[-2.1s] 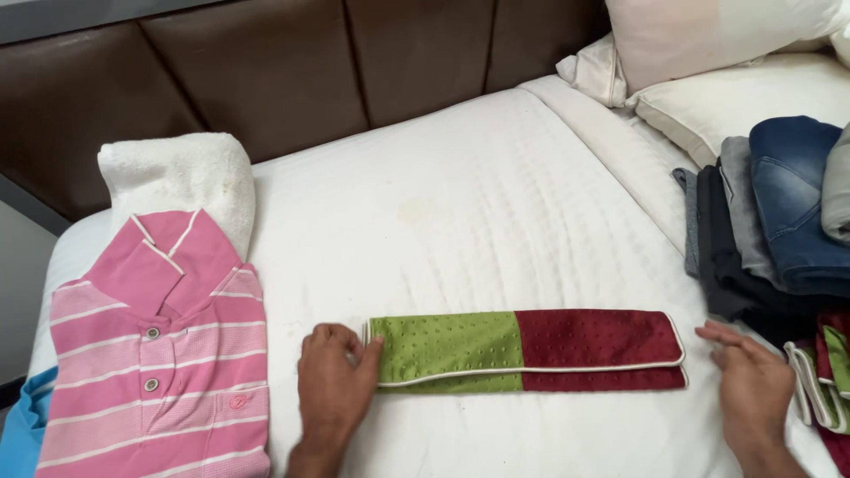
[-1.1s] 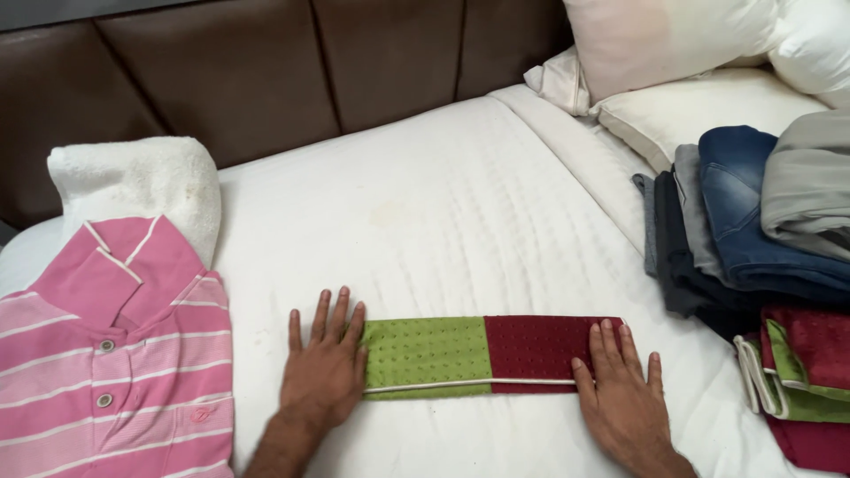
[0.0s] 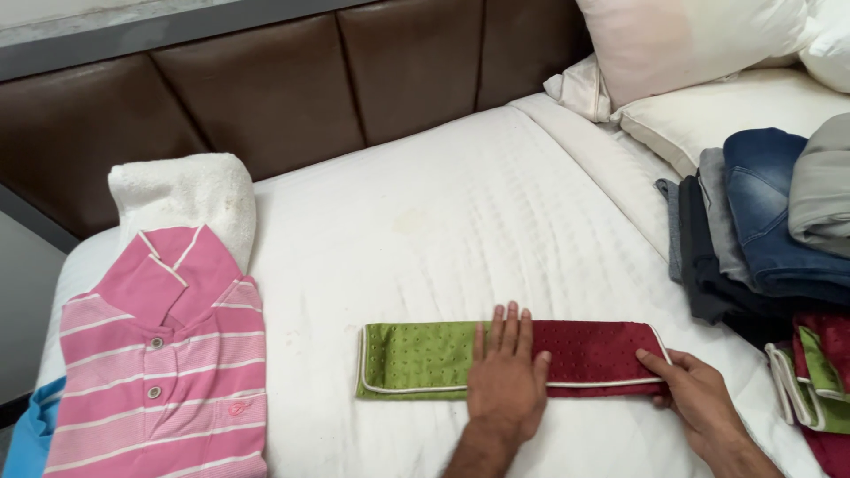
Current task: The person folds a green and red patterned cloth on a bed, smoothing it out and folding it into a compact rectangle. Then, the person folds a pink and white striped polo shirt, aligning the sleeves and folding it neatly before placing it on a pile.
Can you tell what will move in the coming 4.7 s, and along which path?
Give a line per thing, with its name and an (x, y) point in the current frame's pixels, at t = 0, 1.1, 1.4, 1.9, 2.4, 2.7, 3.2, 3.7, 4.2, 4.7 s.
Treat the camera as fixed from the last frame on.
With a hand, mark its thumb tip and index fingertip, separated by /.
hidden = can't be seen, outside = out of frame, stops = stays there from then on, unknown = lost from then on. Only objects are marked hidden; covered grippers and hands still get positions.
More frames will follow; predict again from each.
green and red patterned cloth: (511, 358) (468, 357) (452, 357) (439, 349) (442, 352) (435, 351) (437, 354) (433, 350) (460, 373) (481, 355)
left hand: (539, 347)/(515, 304) (410, 313)/(449, 326) (416, 335)/(397, 314) (377, 327)/(371, 310) (377, 332)/(378, 314) (370, 331)/(363, 304) (429, 344)/(415, 305) (396, 340)/(365, 302) (412, 336)/(397, 336) (494, 336)/(459, 308)
right hand: (643, 354)/(651, 360) (455, 359)/(474, 315) (514, 346)/(513, 312) (487, 374)/(506, 315) (521, 389)/(499, 317) (485, 390)/(492, 319) (455, 362)/(458, 318) (468, 345)/(491, 307) (497, 341)/(498, 338) (518, 322)/(522, 326)

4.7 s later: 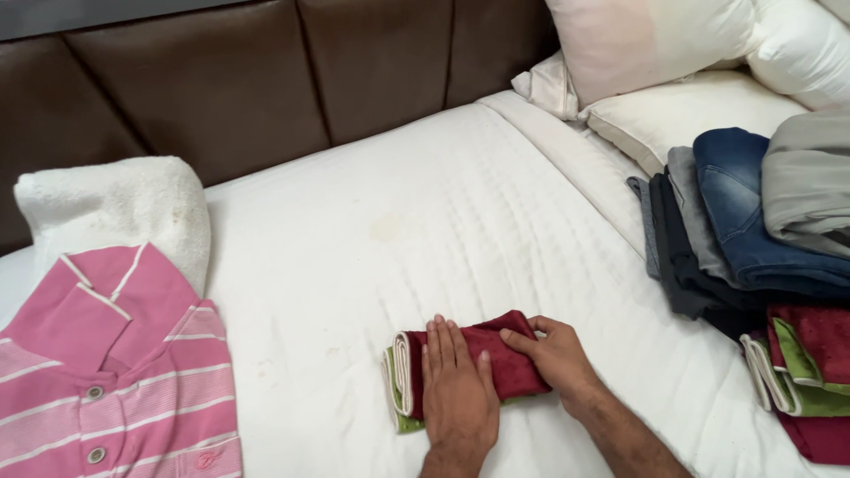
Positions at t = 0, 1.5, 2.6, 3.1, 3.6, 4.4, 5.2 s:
green and red patterned cloth: (471, 368) (420, 373) (419, 387) (566, 368) outside (847, 351) hidden
pink and white striped polo shirt: (106, 398) (106, 398) (106, 398) (106, 398) (106, 398) (106, 398) (76, 473)
left hand: (485, 348)/(445, 320) (425, 331)/(410, 318) (400, 378)/(352, 364) (543, 352)/(514, 345) outside/(805, 324) (838, 408)/(797, 319) (133, 452)/(40, 433)
right hand: (507, 331)/(509, 334) (430, 374)/(413, 355) (432, 385)/(442, 374) (588, 369)/(574, 341) outside outside outside/(249, 462)

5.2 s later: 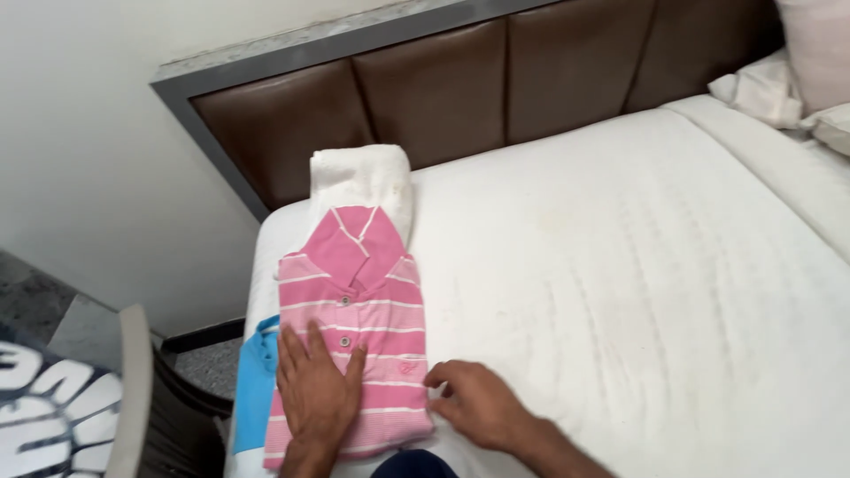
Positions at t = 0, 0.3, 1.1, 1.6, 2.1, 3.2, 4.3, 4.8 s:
pink and white striped polo shirt: (352, 340) (343, 338) (348, 320) (330, 284) (556, 270) (619, 332) (544, 324) (539, 326)
left hand: (360, 347)/(314, 317) (325, 337)/(299, 334) (318, 339)/(280, 333) (255, 350)/(254, 346) (477, 301)/(446, 306) (522, 314)/(469, 285) (504, 324)/(486, 288) (502, 323)/(478, 291)
right hand: (436, 401)/(434, 381) (405, 394)/(417, 386) (381, 432)/(381, 397) (387, 323)/(390, 321) (668, 237)/(640, 234) (687, 335)/(699, 306) (518, 331)/(518, 298) (505, 362)/(509, 305)

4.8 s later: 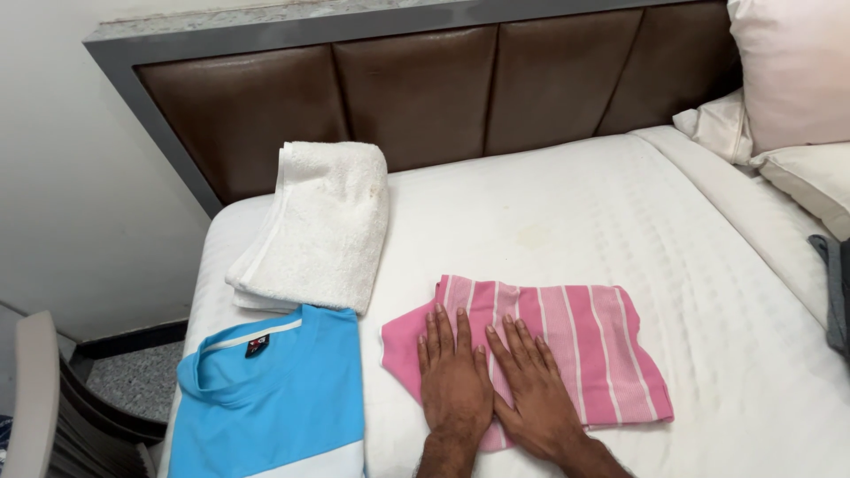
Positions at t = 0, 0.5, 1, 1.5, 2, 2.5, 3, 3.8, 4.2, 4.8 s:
pink and white striped polo shirt: (529, 356) (529, 355) (526, 360) (523, 357) (521, 355) (541, 360) (550, 356) (525, 354) (554, 357) (602, 383)
left hand: (481, 346)/(456, 310) (462, 347)/(426, 333) (493, 359)/(471, 330) (486, 360)/(488, 354) (481, 361)/(446, 329) (504, 356)/(438, 318) (474, 347)/(442, 311) (377, 315)/(353, 279) (390, 322)/(362, 289) (423, 346)/(401, 288)
right hand: (484, 388)/(489, 327) (480, 383)/(493, 336) (492, 334)/(493, 333) (548, 329)/(541, 331) (615, 325)/(608, 327) (629, 329)/(623, 329) (631, 328)/(624, 329) (705, 338)/(700, 336) (754, 359)/(745, 357) (825, 413)/(827, 412)

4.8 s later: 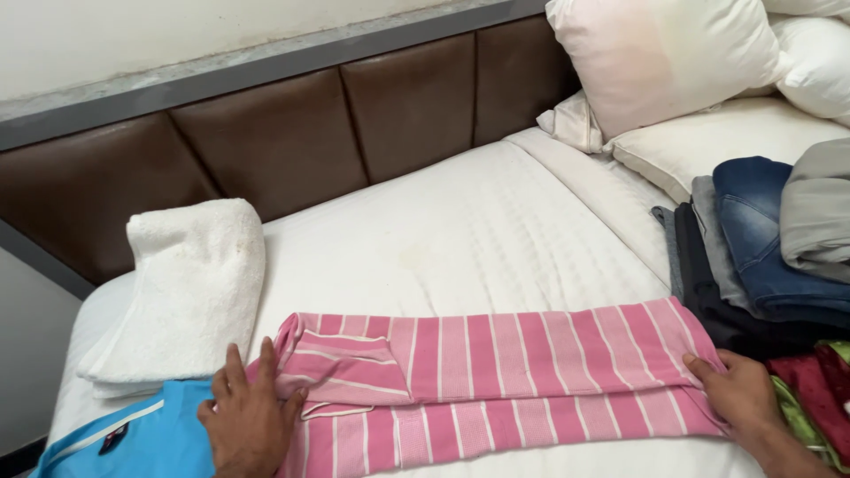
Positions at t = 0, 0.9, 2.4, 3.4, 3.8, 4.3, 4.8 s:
pink and white striped polo shirt: (489, 382) (482, 383) (464, 375) (486, 334) (470, 332) (478, 355) (478, 349)
left hand: (303, 392)/(271, 338) (326, 383)/(293, 346) (317, 269)/(317, 267) (325, 231)/(311, 219) (384, 313)/(378, 286) (364, 405)/(361, 374) (360, 403)/(356, 414)
right hand: (687, 359)/(692, 357) (500, 387)/(498, 379) (543, 361)/(539, 353) (554, 240)/(564, 230) (546, 301)/(546, 283) (618, 380)/(609, 345) (664, 390)/(669, 376)

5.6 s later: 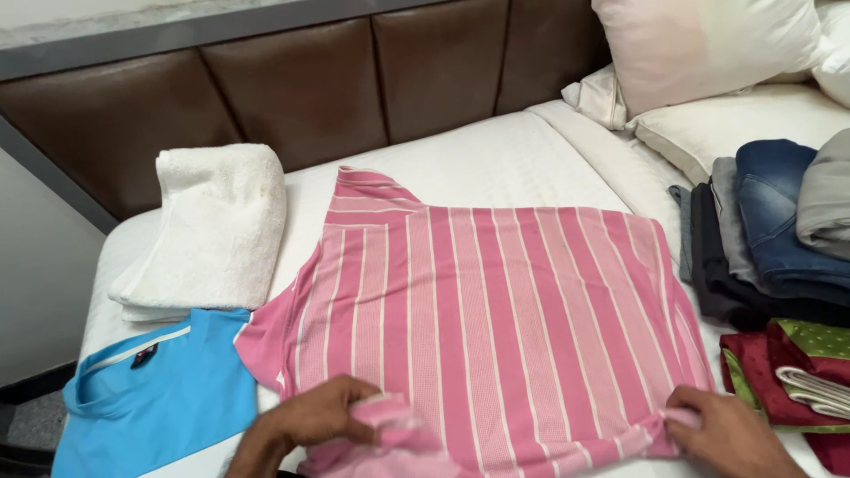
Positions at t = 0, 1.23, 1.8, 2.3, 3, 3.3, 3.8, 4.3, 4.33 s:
pink and white striped polo shirt: (485, 335) (485, 294) (459, 275) (465, 257) (472, 287) (481, 274) (478, 288) (481, 277) (481, 277)
left hand: (374, 448)/(388, 429) (321, 247)/(293, 242) (305, 177)/(304, 184) (318, 154)/(286, 147) (379, 329)/(347, 316) (371, 355)/(367, 329) (356, 346)/(351, 334) (340, 330)/(354, 327) (341, 333)/(356, 327)
right hand: (670, 430)/(672, 415) (658, 297)/(664, 277) (631, 203)/(637, 209) (620, 180)/(635, 147) (641, 380)/(639, 340) (667, 389)/(653, 340) (697, 377)/(696, 363) (707, 360)/(700, 349) (704, 363)/(699, 350)

